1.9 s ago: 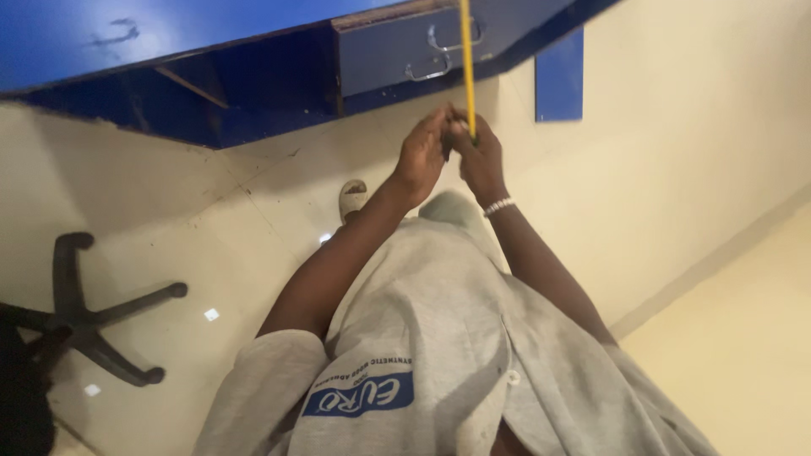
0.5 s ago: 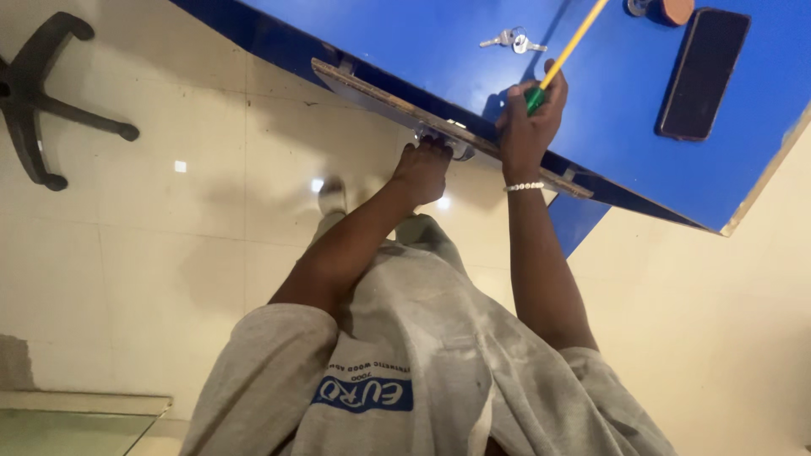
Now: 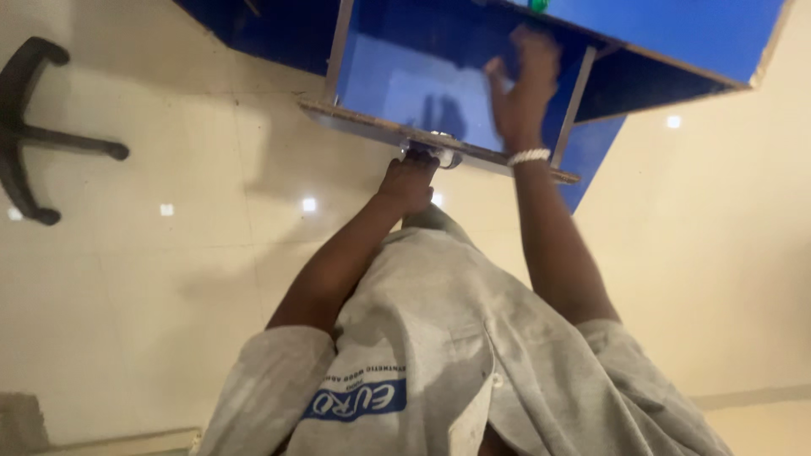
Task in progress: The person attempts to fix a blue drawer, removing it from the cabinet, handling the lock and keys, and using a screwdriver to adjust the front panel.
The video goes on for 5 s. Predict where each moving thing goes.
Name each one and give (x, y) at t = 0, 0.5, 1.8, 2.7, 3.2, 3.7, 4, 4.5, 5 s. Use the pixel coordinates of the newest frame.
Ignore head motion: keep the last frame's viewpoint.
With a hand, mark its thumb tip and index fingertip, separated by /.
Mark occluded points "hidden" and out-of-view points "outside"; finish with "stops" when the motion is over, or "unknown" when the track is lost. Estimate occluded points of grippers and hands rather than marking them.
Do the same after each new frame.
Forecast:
blue wooden drawer: (450, 82) (452, 103) (451, 83) (457, 92) (467, 93) (477, 108) (464, 110) (475, 107) (449, 95)
left hand: (426, 192)/(432, 167) (424, 232)/(427, 205) (424, 205)/(433, 173) (430, 205)/(434, 184) (445, 210)/(443, 201) (437, 217)/(450, 190) (449, 201)/(450, 183) (443, 188)/(456, 160) (425, 166)/(437, 144)
right hand: (488, 70)/(514, 39) (431, 203)/(437, 185) (450, 165)/(449, 149) (454, 172)/(454, 157) (458, 188)/(461, 169) (445, 220)/(455, 203) (446, 206)/(459, 194) (454, 190)/(463, 186) (437, 163)/(437, 151)

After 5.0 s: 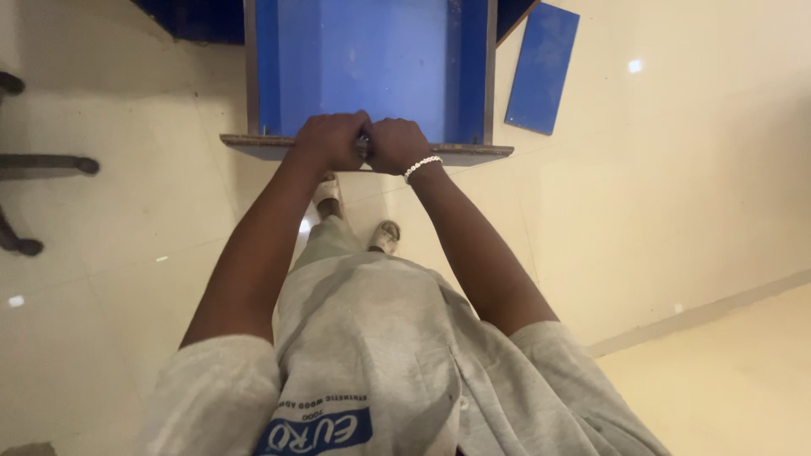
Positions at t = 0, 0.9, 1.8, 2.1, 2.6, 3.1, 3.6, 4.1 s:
blue wooden drawer: (367, 70) (372, 109) (381, 97) (397, 112) (361, 125) (385, 104) (396, 102) (400, 99)
left hand: (357, 158)/(365, 130) (360, 229)/(366, 178) (368, 226)/(366, 189) (362, 210)/(353, 173) (248, 184)/(229, 156) (234, 171)/(214, 154) (304, 186)/(276, 162) (332, 201)/(304, 172)
right hand: (372, 150)/(369, 136) (362, 217)/(367, 185) (380, 224)/(367, 192) (387, 215)/(374, 184) (391, 198)/(381, 183) (355, 199)/(336, 152) (334, 225)/(317, 183) (302, 205)/(319, 174)

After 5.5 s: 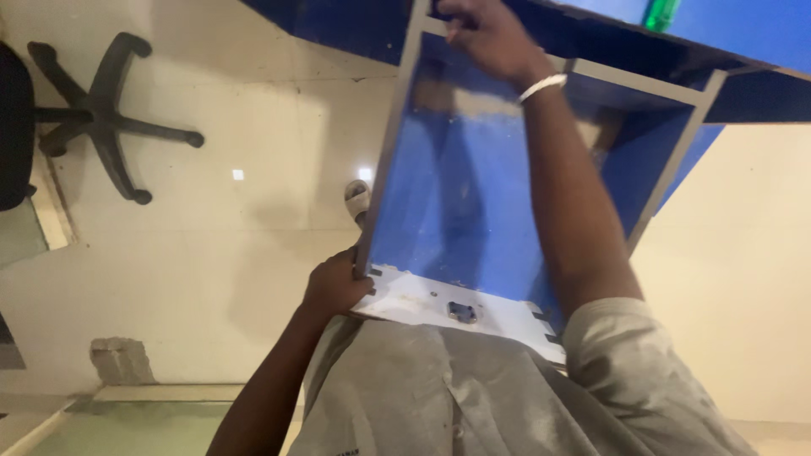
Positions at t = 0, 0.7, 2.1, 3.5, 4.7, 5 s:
blue wooden drawer: (507, 196) (488, 164) (516, 155) (506, 148) (504, 136) (510, 119)
left hand: (371, 283)/(367, 255) (368, 242)/(355, 233) (466, 270)/(465, 244) (466, 271)/(475, 242) (461, 226)/(480, 204) (472, 197)/(482, 174)
right hand: (451, 37)/(446, 11) (464, 273)/(465, 257) (482, 275)/(487, 251) (477, 273)/(479, 239) (486, 218)/(484, 208) (497, 178)/(495, 175)

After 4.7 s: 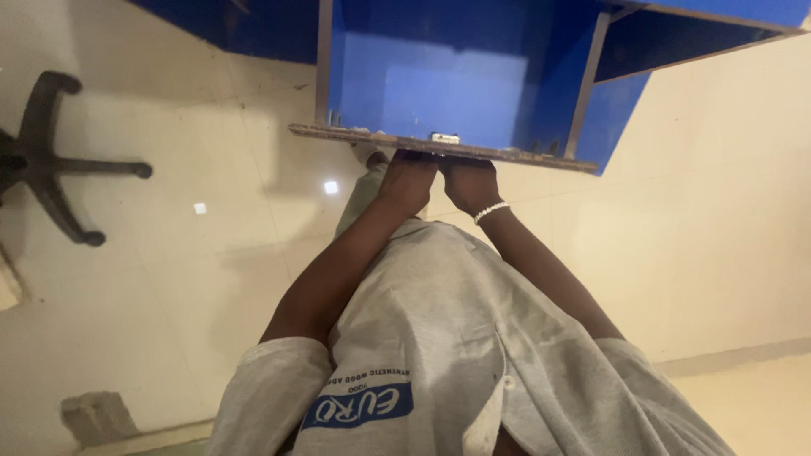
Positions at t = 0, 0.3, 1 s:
left hand: (422, 178)/(437, 155) (430, 149)/(436, 127) (434, 122)/(442, 113)
right hand: (445, 167)/(442, 159) (451, 130)/(449, 129) (448, 118)/(450, 112)

